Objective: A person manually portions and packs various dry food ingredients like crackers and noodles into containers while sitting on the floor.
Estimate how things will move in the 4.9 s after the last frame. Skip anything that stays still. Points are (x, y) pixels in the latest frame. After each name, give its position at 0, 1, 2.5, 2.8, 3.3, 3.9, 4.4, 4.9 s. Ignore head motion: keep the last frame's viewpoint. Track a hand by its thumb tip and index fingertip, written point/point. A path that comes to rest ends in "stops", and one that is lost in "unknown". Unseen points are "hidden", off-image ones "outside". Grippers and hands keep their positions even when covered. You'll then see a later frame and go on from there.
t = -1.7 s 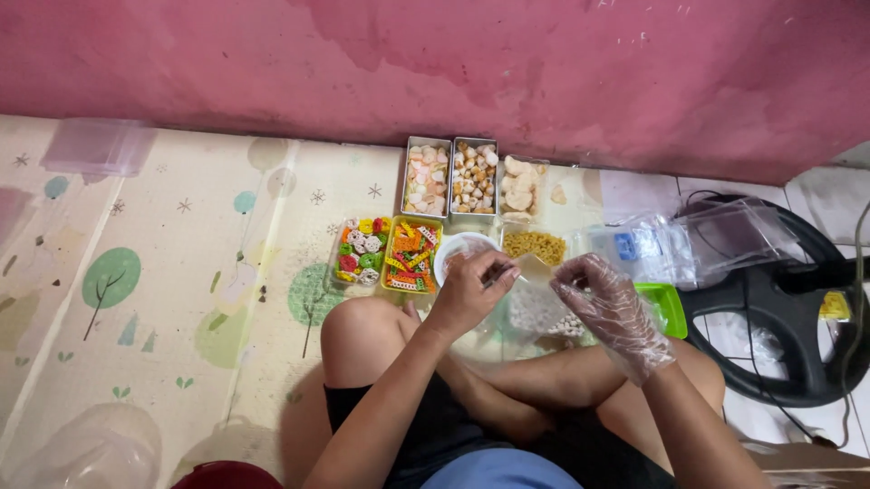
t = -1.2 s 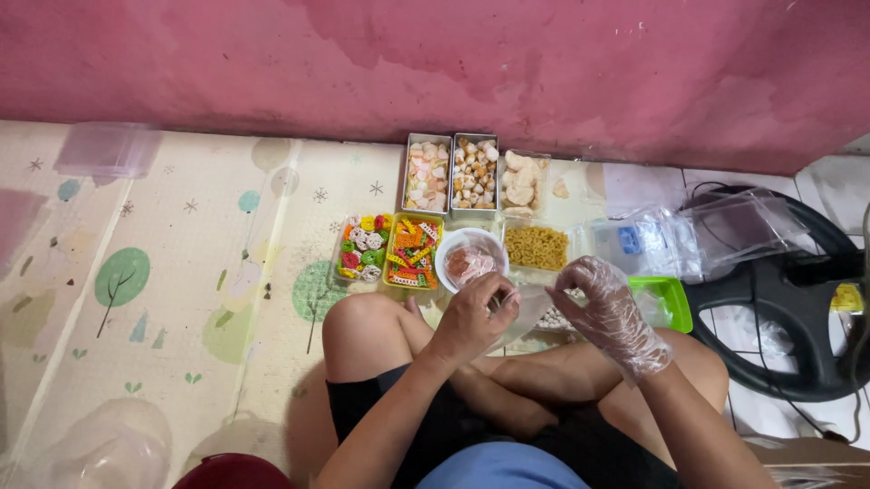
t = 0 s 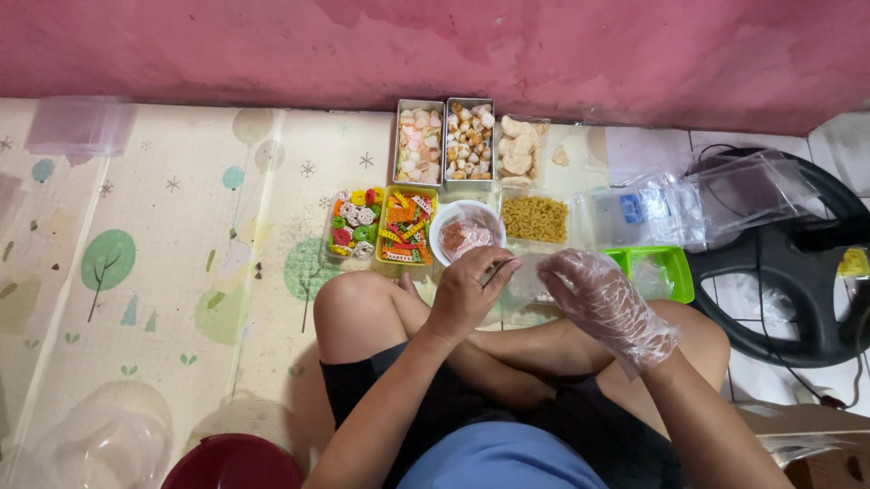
small clear plastic bag: (527, 281) (511, 277) (274, 243) (275, 239) (279, 238) stops
left hand: (514, 263)/(513, 263) (535, 301)/(510, 239) (311, 232)/(235, 239) (314, 232)/(239, 237) (318, 233)/(242, 235) (322, 231)/(248, 232) stops
right hand: (548, 272)/(542, 270) (498, 278)/(502, 284) (356, 235)/(347, 225) (357, 239)/(345, 223) (361, 229)/(359, 224) (372, 235)/(372, 231) (360, 232)/(366, 233) (341, 230)/(340, 224)

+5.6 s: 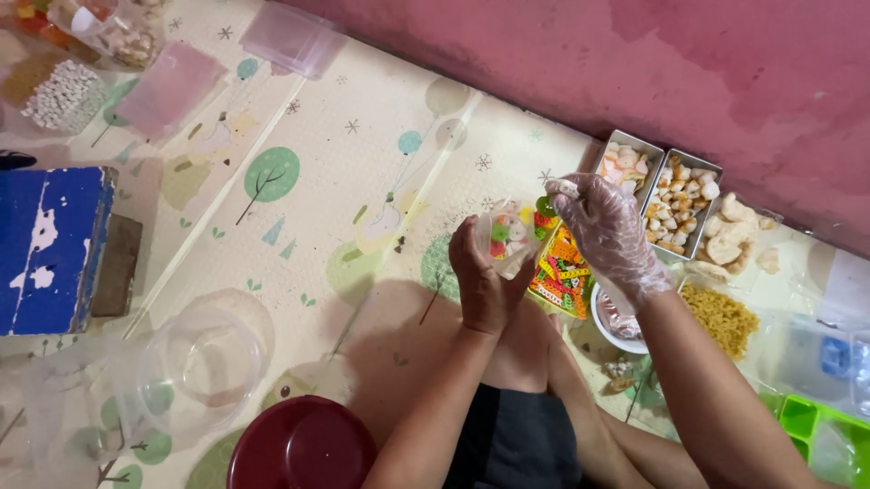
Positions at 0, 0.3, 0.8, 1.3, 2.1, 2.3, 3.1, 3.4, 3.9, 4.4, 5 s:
small clear plastic bag: (503, 238) (498, 243) (504, 241) (505, 240) (508, 239) (507, 240) (510, 240) (514, 246) (521, 256) (523, 246) (524, 241)
white flower-shaped cracker: (561, 187) (509, 223) (515, 242) (518, 245) (520, 246) (519, 245) (520, 247) (517, 251) hidden hidden hidden
bunch of red and yellow lattice stick crackers: hidden hidden hidden hidden hidden hidden (590, 249) (606, 223) (530, 254) (522, 245) (523, 241)
left hand: (535, 257)/(474, 219) (529, 259)/(476, 225) (531, 258)/(479, 223) (531, 258)/(480, 224) (534, 257)/(483, 224) (533, 257)/(482, 225) (534, 258)/(485, 224) (539, 261)/(488, 224) (546, 267)/(503, 226) (544, 262)/(499, 222) (550, 257)/(499, 218)
right hand: (554, 193)/(553, 199) (523, 240)/(512, 223) (584, 268)/(587, 245) (584, 248)/(582, 249) (550, 273)/(556, 259) (552, 270)/(557, 259) (581, 259)/(588, 247) (591, 240)/(600, 215) (542, 255)/(542, 231) (644, 204)/(657, 188) (589, 203)/(603, 197)

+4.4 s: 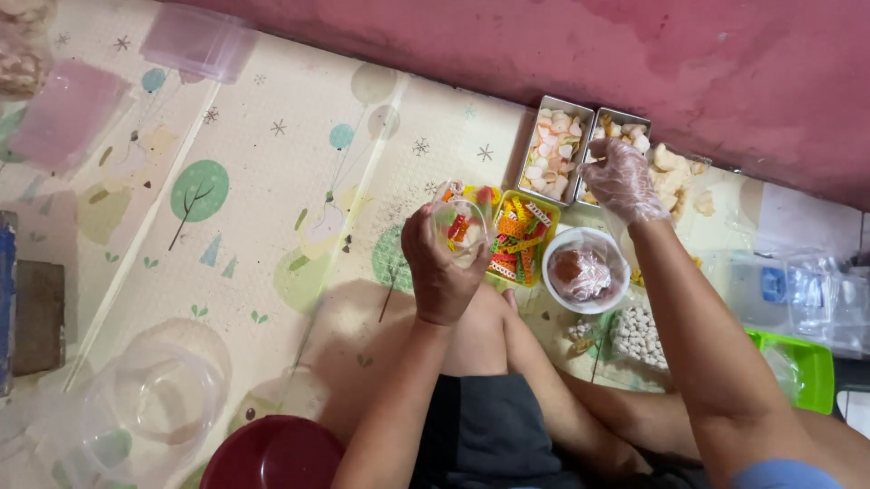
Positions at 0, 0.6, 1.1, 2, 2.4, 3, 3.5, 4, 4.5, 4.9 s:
bunch of pale pastel crackers: hidden hidden hidden (557, 142) (478, 203) (459, 215) (468, 218) (467, 225) (466, 232) (466, 236)
left hand: (485, 242)/(431, 208) (491, 236)/(430, 204) (490, 237)/(434, 204) (493, 237)/(439, 202) (493, 242)/(439, 206) (493, 249)/(445, 209) (493, 247)/(445, 208) (496, 244)/(447, 209) stops
right hand: (580, 168)/(590, 150) (531, 173)/(545, 165) (540, 176)/(543, 171) (543, 149)/(553, 133) (486, 218)/(487, 205) (461, 228)/(465, 213) (485, 212)/(466, 207) (479, 202)/(469, 200) (479, 212)/(471, 207) (562, 160)/(559, 148)

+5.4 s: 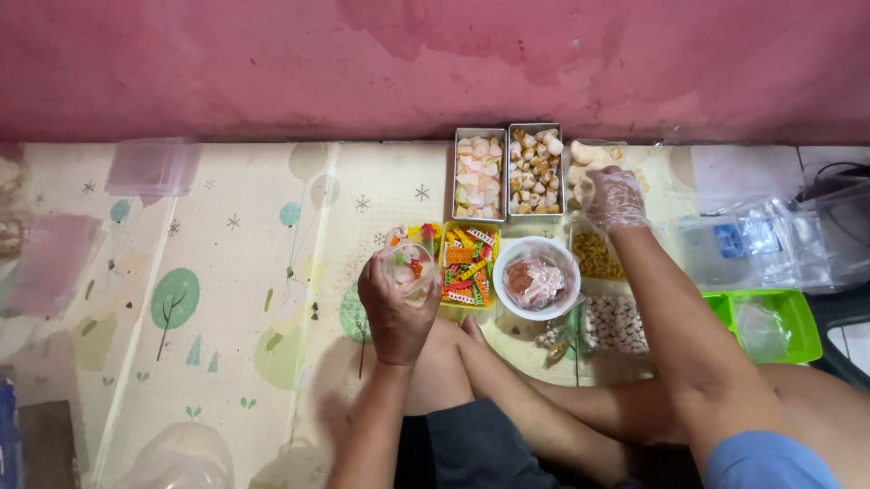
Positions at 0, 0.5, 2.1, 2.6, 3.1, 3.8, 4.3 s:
small clear plastic bag: (409, 269) (437, 272) hidden hidden (160, 329) (452, 245) (456, 233)
bunch of pale pastel crackers: (404, 273) (429, 275) hidden hidden hidden hidden hidden
large beige cracker: hidden hidden hidden hidden (163, 320) (445, 252) (452, 240)
left hand: (438, 282)/(379, 253) (463, 291)/(412, 254) unknown

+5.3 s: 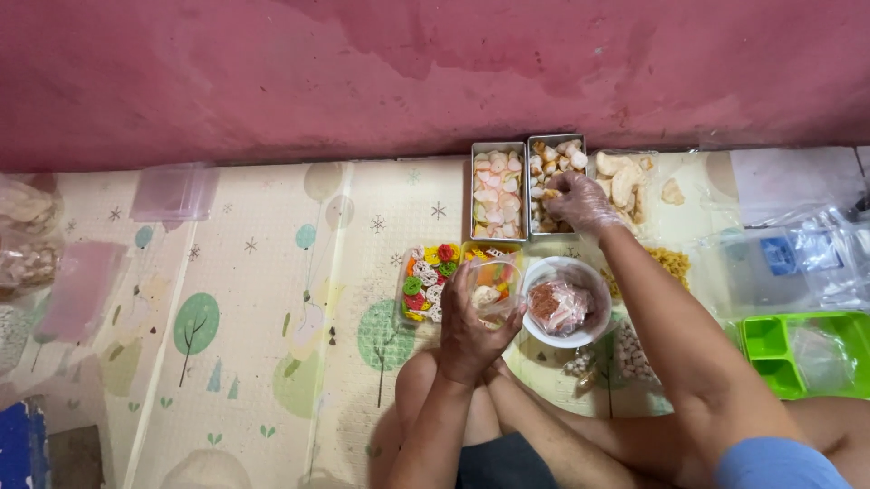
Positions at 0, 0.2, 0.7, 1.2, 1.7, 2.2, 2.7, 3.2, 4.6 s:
small clear plastic bag: (492, 291) (494, 288) (497, 294) (481, 301) (537, 340) (551, 351) (556, 333) (546, 336) (511, 329)
bunch of brown and white puffed snacks: (551, 194) (552, 192) (507, 281) (479, 302) (540, 353) (548, 367) hidden hidden hidden
left hand: (529, 309)/(471, 264) (529, 309)/(471, 264) (524, 314)/(479, 273) (518, 313)/(450, 280) (587, 366)/(503, 315) (593, 376)/(522, 319) (579, 361)/(507, 302) (574, 364)/(504, 303) (559, 350)/(484, 310)
right hand: (541, 211)/(545, 192) (543, 208)/(547, 185) (516, 295)/(506, 281) (639, 323)/(637, 292) (743, 347)/(743, 334) (717, 355)/(713, 341) (708, 348)/(704, 333) (606, 290)/(614, 282) (551, 336)/(555, 328)

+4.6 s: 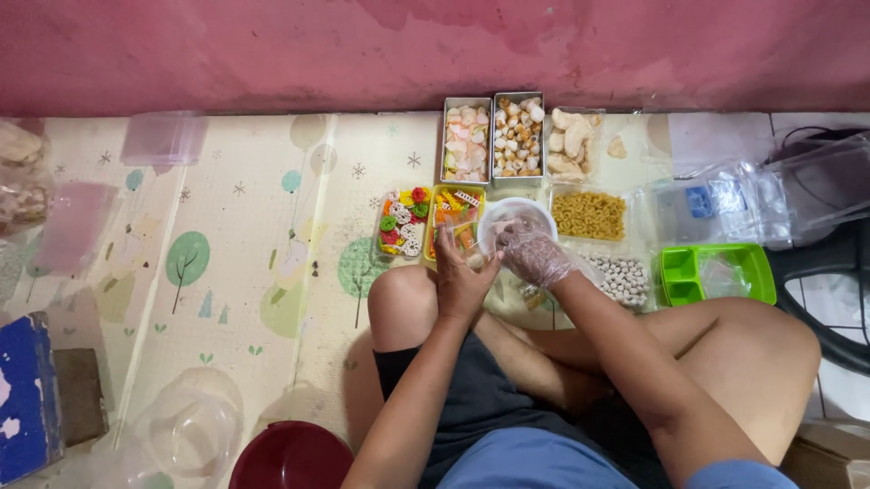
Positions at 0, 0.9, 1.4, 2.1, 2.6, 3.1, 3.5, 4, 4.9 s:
small clear plastic bag: (466, 242) (475, 247) (493, 248) (500, 253) (500, 251) (492, 244) (503, 243) stops
red seasoning sachet: hidden (530, 230) (536, 212) (504, 249) (503, 249) hidden hidden hidden hidden
left hand: (505, 258)/(445, 226) (506, 261)/(448, 226) (514, 268)/(464, 223) (523, 272)/(477, 224) (524, 272)/(477, 224) (519, 260)/(461, 221) (520, 260)/(467, 217) (516, 263)/(464, 220) (520, 270)/(472, 220)
right hand: (502, 257)/(506, 252) (529, 223)/(529, 225) (550, 207)/(551, 201) (518, 244)/(519, 231) (512, 242)/(514, 232) (565, 214)/(565, 206) (613, 253)/(618, 248) (552, 292)/(550, 282) (529, 305)/(531, 289)

